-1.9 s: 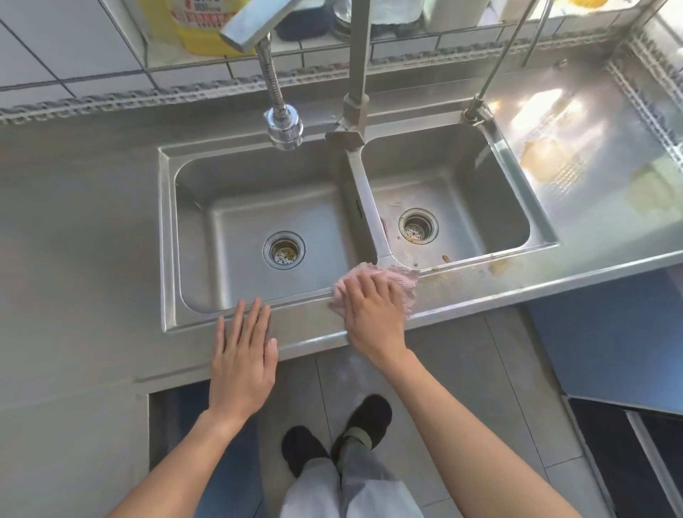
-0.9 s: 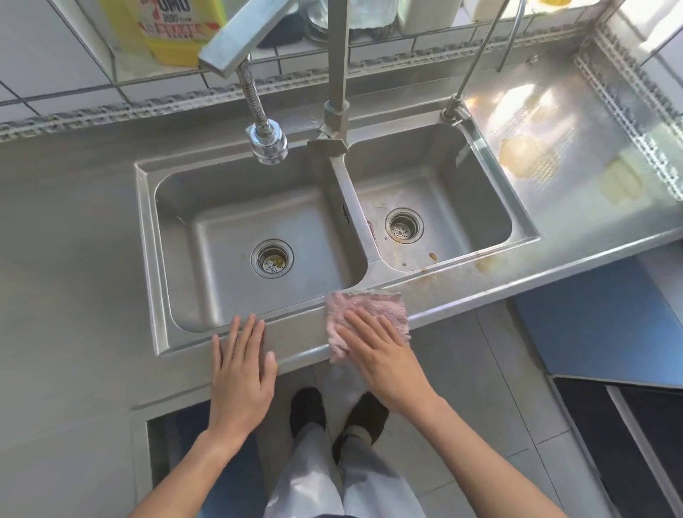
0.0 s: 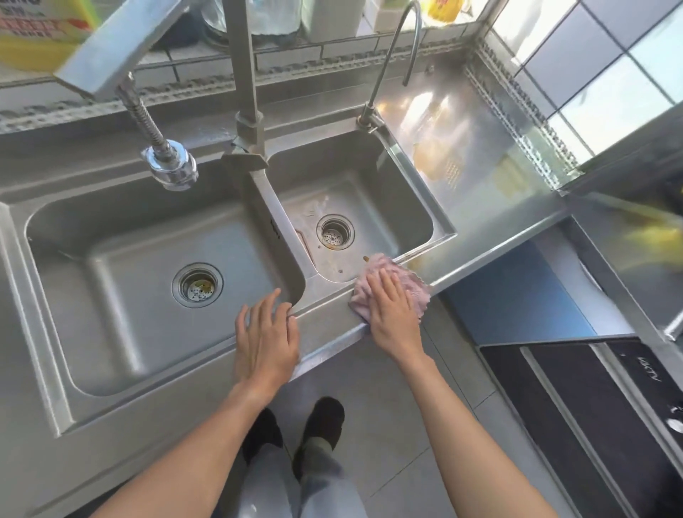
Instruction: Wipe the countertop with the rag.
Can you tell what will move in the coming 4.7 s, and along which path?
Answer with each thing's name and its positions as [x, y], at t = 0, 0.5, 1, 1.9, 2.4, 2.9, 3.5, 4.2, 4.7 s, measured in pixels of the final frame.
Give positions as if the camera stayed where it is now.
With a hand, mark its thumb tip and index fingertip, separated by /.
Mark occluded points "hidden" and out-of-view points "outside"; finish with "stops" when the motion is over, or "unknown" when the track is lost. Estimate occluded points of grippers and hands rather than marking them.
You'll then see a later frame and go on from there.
pink rag: [390, 286] [382, 287] [362, 315] [453, 268] [407, 270] [426, 255] [478, 225] [474, 217] [544, 205]
left hand: [286, 319]/[286, 312] [288, 318]/[286, 309] [289, 316]/[283, 301] [366, 279]/[356, 271] [364, 281]/[354, 271] [364, 278]/[359, 263] [433, 256]/[417, 243] [435, 255]/[414, 243] [445, 222]/[415, 213]
right hand: [371, 298]/[371, 274] [363, 298]/[362, 277] [359, 341]/[338, 314] [447, 289]/[433, 267] [399, 293]/[385, 277] [416, 274]/[401, 252] [457, 235]/[460, 214] [458, 234]/[456, 212] [523, 208]/[528, 194]

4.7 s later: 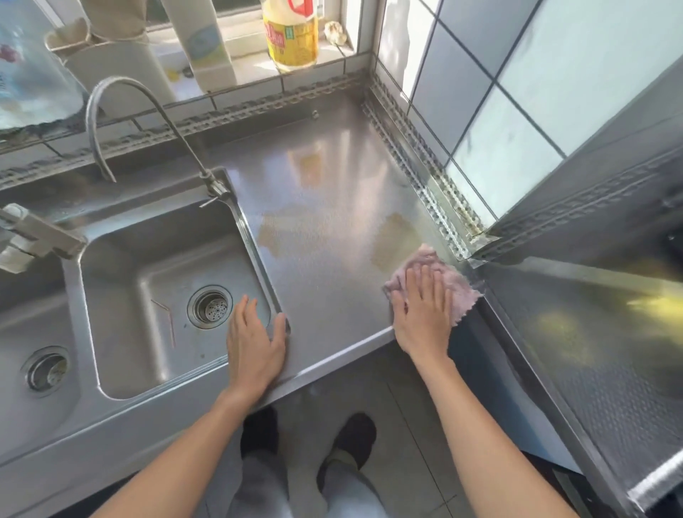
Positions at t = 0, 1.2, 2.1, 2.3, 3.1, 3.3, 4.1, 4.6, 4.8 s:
pink rag: [431, 286] [433, 242] [370, 227] [386, 262] [378, 231] [355, 214] [297, 236] [331, 214] [282, 233]
left hand: [278, 316]/[251, 301] [295, 285]/[254, 283] [294, 288]/[255, 285] [295, 288]/[255, 285] [294, 286]/[254, 284] [293, 285]/[256, 283] [280, 297]/[258, 283] [269, 315]/[249, 309] [270, 314]/[256, 310]
right hand: [396, 292]/[414, 269] [409, 242]/[417, 219] [350, 236]/[352, 211] [367, 281]/[362, 251] [363, 248]/[354, 229] [332, 220]/[334, 194] [283, 262]/[271, 238] [309, 225]/[306, 201] [260, 254]/[252, 230]

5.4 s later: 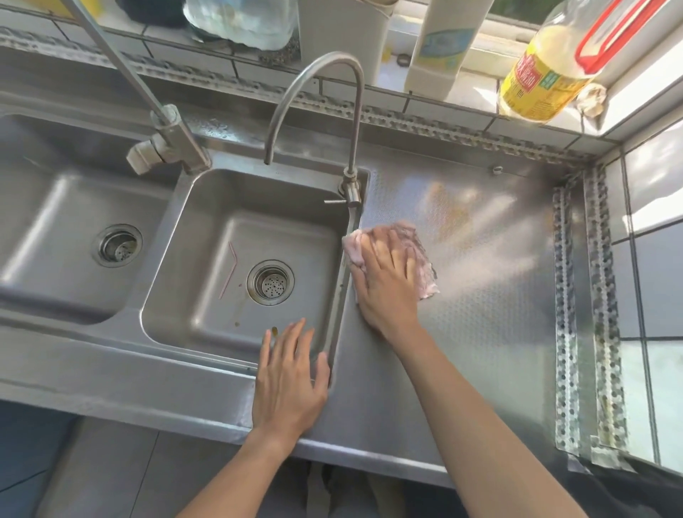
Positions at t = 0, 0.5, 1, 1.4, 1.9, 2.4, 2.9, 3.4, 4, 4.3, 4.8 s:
pink rag: [390, 261] [410, 294] [454, 345] [467, 292] [531, 249] [499, 268] [453, 232] [401, 172] [487, 221] [457, 266] [445, 252]
left hand: [319, 354]/[310, 335] [319, 354]/[309, 333] [340, 341]/[332, 314] [386, 310]/[385, 277] [415, 285]/[399, 253] [413, 286]/[397, 253] [412, 286]/[398, 253] [410, 288]/[398, 254] [413, 287]/[400, 251] [403, 289]/[400, 265] [395, 367]/[395, 328]
right hand: [358, 265]/[365, 237] [383, 308]/[385, 277] [426, 373]/[422, 337] [439, 305]/[440, 273] [507, 241]/[522, 217] [472, 284]/[472, 254] [426, 254]/[426, 223] [375, 187]/[373, 159] [457, 221]/[466, 197] [436, 283]/[431, 250] [418, 260]/[424, 229]

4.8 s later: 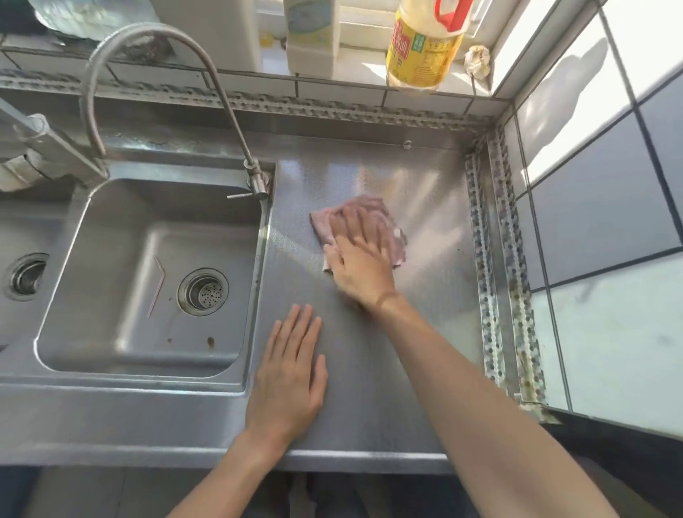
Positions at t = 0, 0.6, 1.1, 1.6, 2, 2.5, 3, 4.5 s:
pink rag: [359, 232] [415, 262] [397, 347] [331, 387] outside outside outside outside
left hand: [318, 357]/[315, 317] [291, 408]/[286, 360] [287, 410]/[288, 360] [275, 410]/[285, 374] outside outside outside outside
right hand: [331, 244]/[336, 212] [382, 257]/[403, 229] [366, 379]/[374, 339] [331, 418]/[321, 388] outside outside outside outside

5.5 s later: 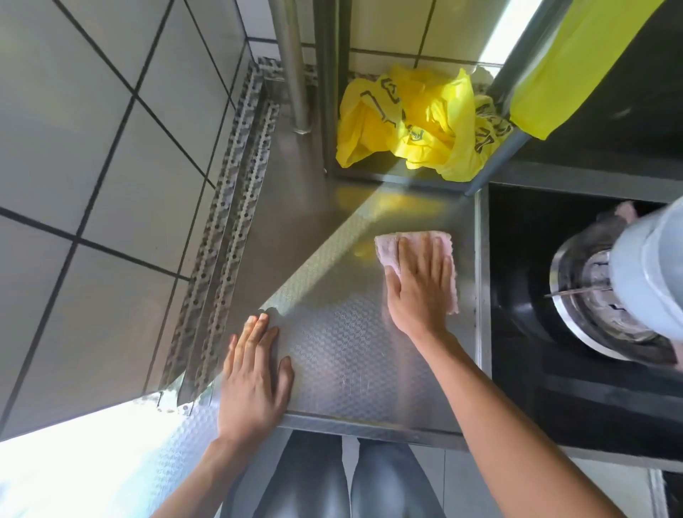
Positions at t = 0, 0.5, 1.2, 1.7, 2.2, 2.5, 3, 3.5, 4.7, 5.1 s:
pink rag: [417, 267] [430, 281] [428, 263] [359, 304] [344, 216] [303, 280] [319, 213] [376, 296] [319, 206] [392, 267]
left hand: [285, 361]/[274, 331] [276, 354]/[264, 316] [277, 348]/[267, 318] [278, 348]/[266, 317] [259, 366]/[245, 334] [260, 370]/[245, 337] [261, 369]/[245, 337] [260, 371]/[246, 336] [270, 330]/[257, 301] [271, 332]/[254, 302]
right hand: [393, 270]/[403, 242] [425, 305]/[418, 270] [419, 279]/[416, 250] [350, 329]/[335, 295] [324, 228]/[328, 207] [303, 307]/[280, 287] [296, 222]/[301, 195] [388, 321]/[367, 289] [292, 212]/[307, 184] [386, 294]/[377, 262]

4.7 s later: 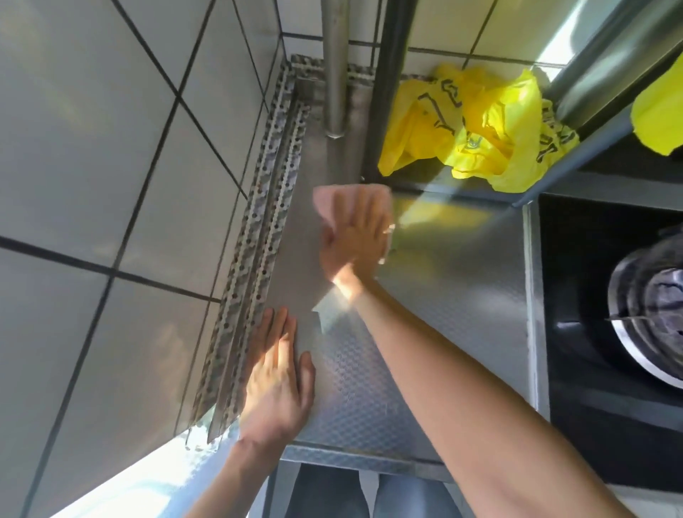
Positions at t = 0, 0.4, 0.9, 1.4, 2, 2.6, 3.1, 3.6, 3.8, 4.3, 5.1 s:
pink rag: [354, 217] [438, 286] [357, 276] [475, 313] [361, 397] [484, 402] [576, 478] outside outside hidden hidden
left hand: [304, 354]/[288, 321] [306, 357]/[285, 322] [301, 439]/[278, 402] [297, 438]/[278, 398] [298, 444]/[280, 404] [313, 475]/[316, 454] outside outside outside unknown
right hand: [326, 224]/[342, 193] [432, 316]/[420, 280] [343, 307]/[333, 274] [460, 341]/[457, 297] [367, 435]/[348, 394] [519, 412]/[479, 383] [575, 468]/[539, 455] outside outside unknown

